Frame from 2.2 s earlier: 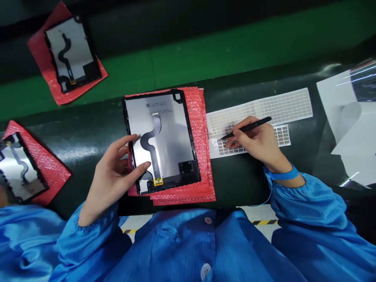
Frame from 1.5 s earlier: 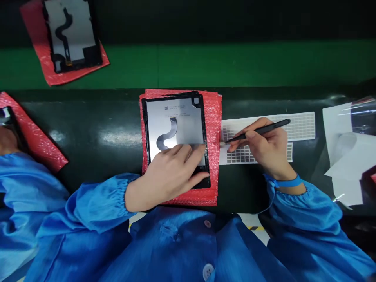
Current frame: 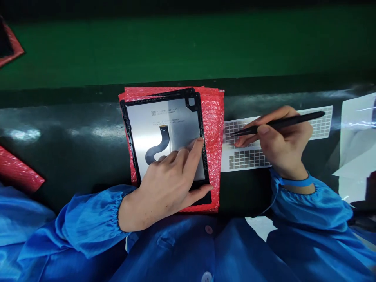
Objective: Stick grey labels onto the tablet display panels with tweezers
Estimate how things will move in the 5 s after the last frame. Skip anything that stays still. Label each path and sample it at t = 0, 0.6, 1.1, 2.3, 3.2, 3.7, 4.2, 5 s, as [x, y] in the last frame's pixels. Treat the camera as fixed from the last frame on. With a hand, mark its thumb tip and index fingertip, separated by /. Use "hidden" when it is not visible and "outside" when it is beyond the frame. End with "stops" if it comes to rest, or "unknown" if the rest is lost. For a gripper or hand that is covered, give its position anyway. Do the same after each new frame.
black tweezers: [279, 124] [260, 137] [261, 135] [146, 112] [150, 111] [271, 120] [317, 139] [273, 151]
tablet display panel on red bubble wrap: [166, 152] [166, 152] [166, 152] [166, 152] [166, 152] [170, 154] [163, 158] outside
left hand: [208, 180]/[201, 139] [210, 181]/[201, 140] [210, 180]/[200, 139] [161, 170]/[176, 152] [167, 165]/[175, 161] [142, 163]/[137, 162] [129, 171]/[132, 170] [144, 16]/outside
right hand: [254, 125]/[258, 124] [238, 140]/[241, 139] [242, 136]/[245, 137] [136, 117]/[141, 117] [137, 119]/[142, 118] [240, 115]/[248, 116] [292, 134]/[294, 135] [254, 150]/[258, 147]

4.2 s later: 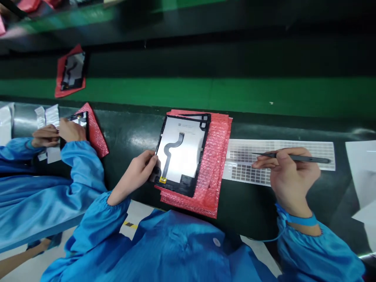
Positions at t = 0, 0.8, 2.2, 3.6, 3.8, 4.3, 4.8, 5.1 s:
black tweezers: [294, 157] [266, 167] [244, 145] [252, 140] [264, 158] [257, 160] stops
tablet display panel on red bubble wrap: [181, 154] [191, 71] [163, 89] stops
left hand: [158, 157]/[158, 159] [190, 79]/[189, 72] [202, 171]/[206, 159] [209, 170]/[212, 150] stops
right hand: [274, 151]/[279, 154] [250, 163]/[256, 163] [234, 144]/[238, 145] [239, 139]/[243, 140] [247, 155]/[251, 154] [241, 160]/[244, 159] stops

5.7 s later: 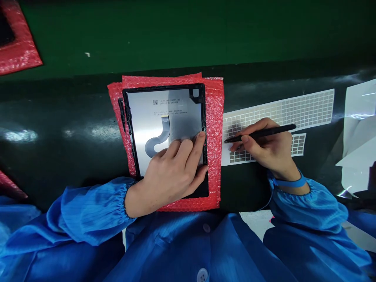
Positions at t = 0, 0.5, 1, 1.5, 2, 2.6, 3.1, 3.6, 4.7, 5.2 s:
black tweezers: [261, 133] [262, 129] [265, 131] [263, 131] [263, 129] [311, 118] [150, 96] [152, 95] [287, 105] [306, 119]
tablet display panel on red bubble wrap: [166, 142] [166, 142] [166, 142] [166, 142] [166, 142] [166, 142] [166, 142] [166, 142] [172, 143] [127, 64]
small grey label: hidden hidden hidden hidden hidden [238, 138] [125, 127] [130, 126] hidden hidden
left hand: [202, 163]/[203, 132] [205, 165]/[211, 134] [229, 172]/[227, 128] [228, 174]/[224, 129] [227, 173]/[224, 131] [217, 193]/[214, 158] [164, 162]/[175, 137] [168, 163]/[179, 141] [134, 144]/[132, 143] [54, 38]/[39, 27]
right hand: [240, 139]/[243, 136] [243, 130]/[246, 128] [241, 137]/[244, 130] [238, 139]/[242, 131] [237, 138]/[242, 130] [283, 120]/[293, 115] [130, 108]/[142, 105] [138, 105]/[144, 104] [256, 104]/[263, 108] [281, 113]/[284, 114]

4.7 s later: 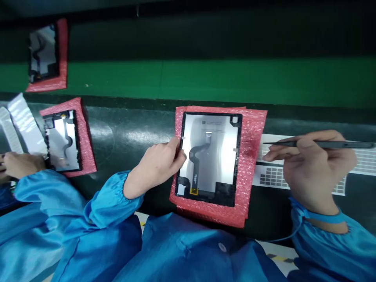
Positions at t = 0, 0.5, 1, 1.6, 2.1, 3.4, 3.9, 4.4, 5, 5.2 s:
black tweezers: [320, 144] [340, 159] [301, 180] [302, 179] [319, 172] [272, 145] [314, 146] [308, 160] [305, 142] [306, 141]
tablet display panel on red bubble wrap: [209, 157] [203, 101] [189, 72] stops
small grey label: hidden hidden hidden hidden [264, 172] [233, 155] hidden hidden hidden hidden
left hand: [181, 151]/[178, 150] [179, 89]/[170, 82] [201, 54]/[205, 39] [253, 216]/[253, 183] [257, 220]/[258, 193] [236, 184]/[235, 157] [235, 182]/[233, 155] [259, 198]/[266, 159] [262, 199]/[261, 160] [262, 199]/[262, 160]
right hand: [293, 139]/[299, 143] [315, 150]/[318, 151] [279, 178]/[280, 178] [278, 177]/[280, 174] [296, 168]/[295, 169] [253, 146]/[255, 146] [288, 143]/[291, 144] [283, 157]/[286, 153] [278, 143]/[282, 139] [279, 142]/[282, 138]

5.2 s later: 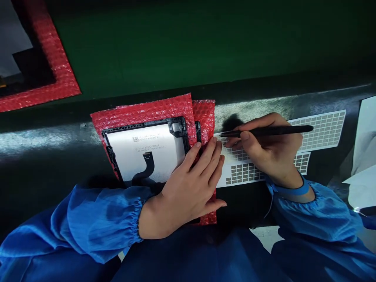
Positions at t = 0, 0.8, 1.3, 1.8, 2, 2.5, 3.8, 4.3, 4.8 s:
black tweezers: [267, 132] [265, 127] hidden [133, 157] [133, 156] [134, 156] [294, 155] [294, 150] [272, 177]
tablet display panel on red bubble wrap: [149, 168] [149, 168] [149, 168] [149, 168] [149, 168] [149, 168] [142, 174] outside [143, 12]
small grey label: hidden [217, 136] [154, 171] [114, 163] [117, 162] [117, 161] hidden hidden hidden
left hand: [226, 200]/[224, 155] [225, 198]/[223, 155] [198, 226]/[195, 178] [154, 191]/[164, 168] [153, 192]/[164, 173] [150, 191]/[162, 176] [103, 177]/[109, 173] outside unknown
right hand: [238, 134]/[241, 128] [240, 129]/[244, 127] [185, 163]/[186, 168] [123, 158]/[126, 152] [126, 155]/[128, 153] [127, 156]/[128, 151] [272, 144]/[275, 144] [270, 143]/[269, 139] [245, 176]/[248, 172]

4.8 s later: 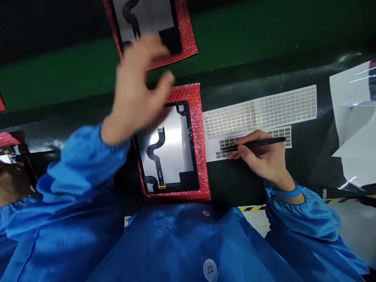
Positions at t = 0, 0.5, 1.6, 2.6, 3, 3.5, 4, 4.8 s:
black tweezers: [255, 144] [250, 147] [216, 122] [217, 123] [220, 120] [247, 110] [242, 104] [245, 97]
small grey label: hidden [217, 154] [188, 138] [190, 141] [190, 142] hidden hidden hidden
right hand: [233, 147]/[236, 144] [230, 152]/[231, 146] [200, 125]/[205, 125] [201, 128]/[203, 127] [206, 122]/[209, 122] [223, 116]/[229, 111] [220, 111]/[224, 107] [226, 102]/[231, 102]

